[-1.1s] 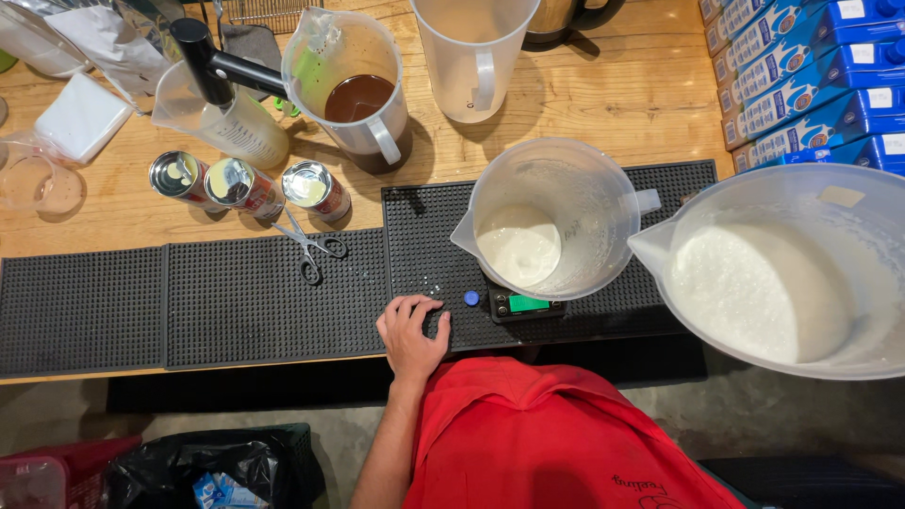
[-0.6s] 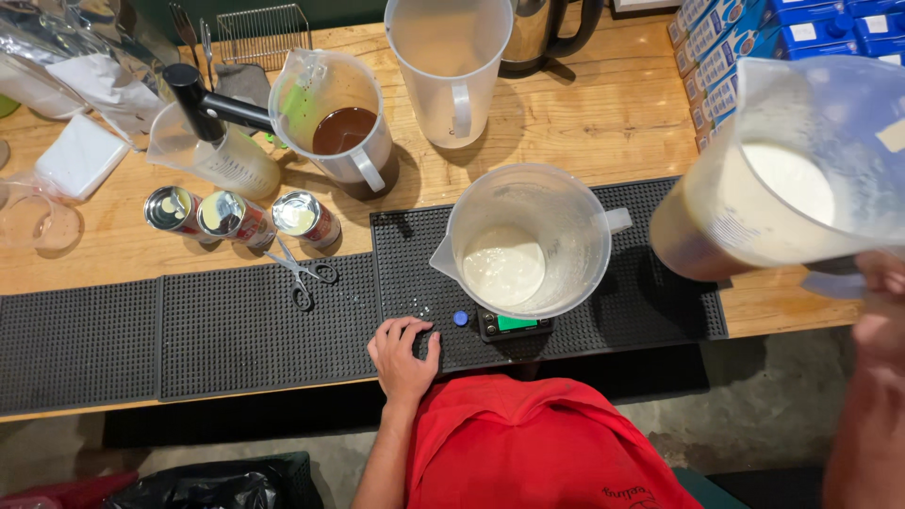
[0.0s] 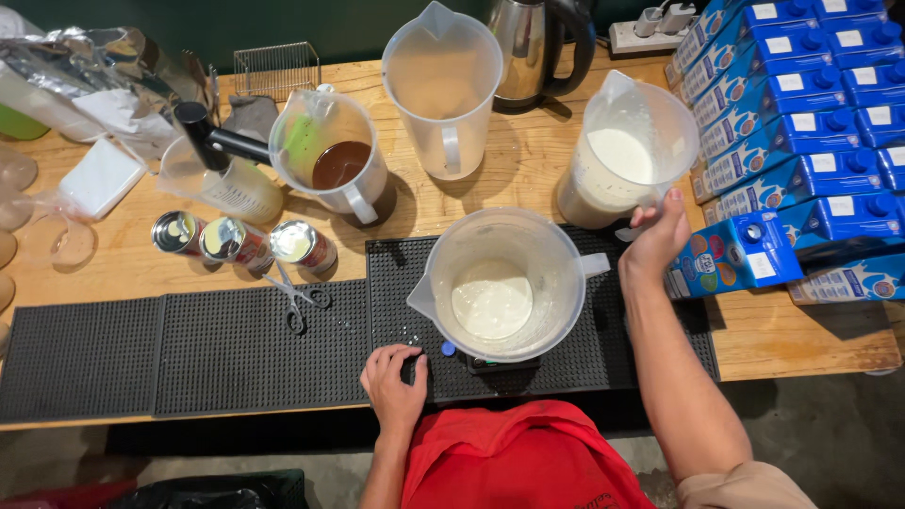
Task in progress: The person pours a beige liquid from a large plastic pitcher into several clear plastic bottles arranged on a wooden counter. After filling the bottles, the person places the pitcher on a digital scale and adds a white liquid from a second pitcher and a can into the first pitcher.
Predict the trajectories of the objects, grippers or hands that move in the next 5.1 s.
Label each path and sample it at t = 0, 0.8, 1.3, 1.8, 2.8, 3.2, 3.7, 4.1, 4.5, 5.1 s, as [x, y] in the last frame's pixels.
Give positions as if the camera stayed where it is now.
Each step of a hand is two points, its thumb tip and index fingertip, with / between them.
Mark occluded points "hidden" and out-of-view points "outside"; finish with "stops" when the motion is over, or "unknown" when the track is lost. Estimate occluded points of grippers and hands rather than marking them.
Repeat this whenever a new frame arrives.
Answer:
red and white Carnation milk can: [301, 247] [301, 247] [301, 247] [301, 247] [311, 247] [359, 313] [532, 407] [638, 334] [602, 278] [573, 270]
left hand: [423, 366]/[420, 362] [413, 355]/[400, 339] [426, 342]/[420, 340] [387, 364]/[384, 353] [306, 338]/[303, 335] [326, 340]/[323, 334] [450, 366]/[450, 361] [449, 362]/[446, 344] stops
right hand: [681, 201]/[666, 205] [673, 187]/[661, 193] [700, 274]/[692, 276] [372, 376]/[379, 381] [295, 279]/[330, 230] [340, 343]/[376, 288] [502, 445]/[553, 383] [616, 387]/[659, 307] [602, 332]/[602, 248] [591, 321]/[565, 235]

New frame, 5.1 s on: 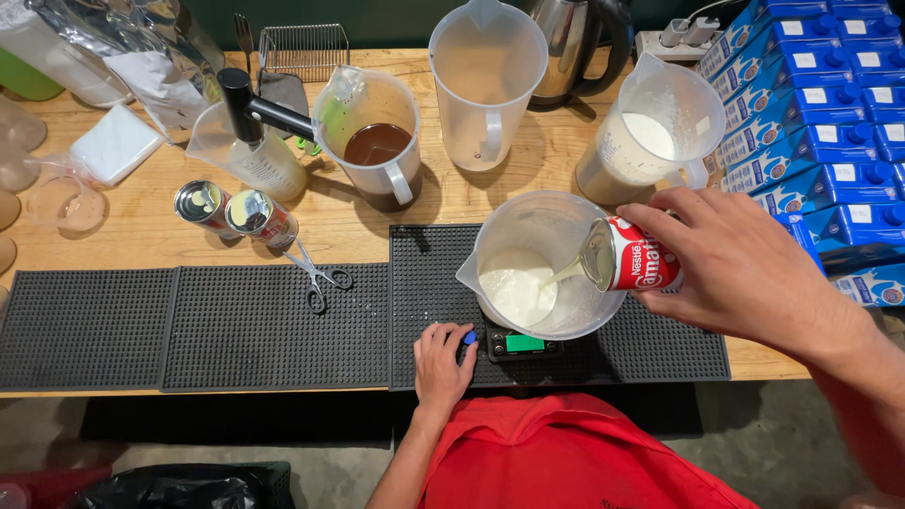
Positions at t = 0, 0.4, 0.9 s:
red and white Carnation milk can: [632, 254] [628, 256] [651, 244]
right hand: [645, 307]/[627, 220] [642, 303]/[621, 223] [648, 305]/[653, 209]

